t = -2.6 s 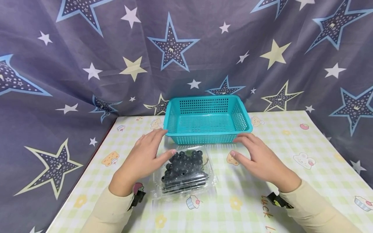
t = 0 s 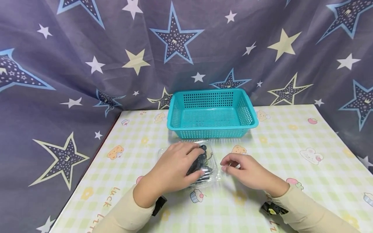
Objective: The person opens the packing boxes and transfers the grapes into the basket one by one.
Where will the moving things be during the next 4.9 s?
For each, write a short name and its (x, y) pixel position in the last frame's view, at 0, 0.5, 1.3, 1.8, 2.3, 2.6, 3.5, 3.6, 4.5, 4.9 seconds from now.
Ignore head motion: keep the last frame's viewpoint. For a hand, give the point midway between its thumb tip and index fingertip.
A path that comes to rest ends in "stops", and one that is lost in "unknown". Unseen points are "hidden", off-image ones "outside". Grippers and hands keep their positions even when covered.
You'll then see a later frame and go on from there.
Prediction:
left hand: (199, 161) (204, 166) (208, 170) (210, 170) (209, 172) (209, 174) (211, 173) stops
right hand: (217, 166) (217, 169) (217, 171) (217, 174) (217, 176) stops

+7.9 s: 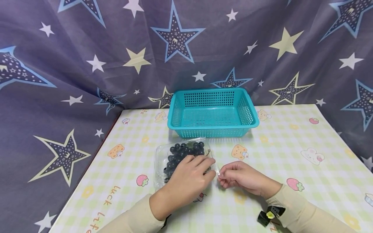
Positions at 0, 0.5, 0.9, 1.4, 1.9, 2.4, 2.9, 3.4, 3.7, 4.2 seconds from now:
left hand: (205, 172) (203, 171) (202, 171) (200, 172) (200, 173) (198, 173) (197, 173) (195, 174) stops

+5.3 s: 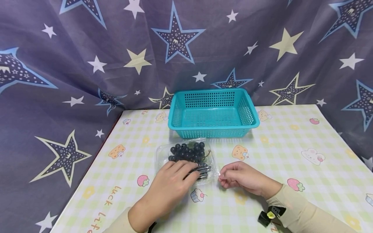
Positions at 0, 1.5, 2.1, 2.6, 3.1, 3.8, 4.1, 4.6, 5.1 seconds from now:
left hand: (190, 174) (180, 174) (178, 174) (175, 175) (173, 174) (170, 176) stops

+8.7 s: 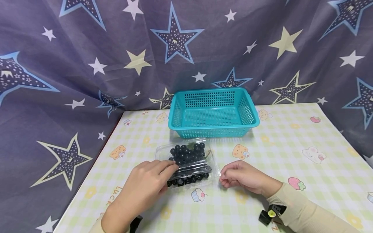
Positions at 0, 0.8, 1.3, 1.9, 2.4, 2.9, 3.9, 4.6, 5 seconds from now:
clear plastic clamshell box: (186, 164) (186, 163) (187, 162) (187, 161) (187, 161) (188, 159) (188, 157) stops
left hand: (168, 173) (165, 164) (164, 158) (162, 153) (161, 147) (161, 142) (162, 136) (161, 133) (159, 130)

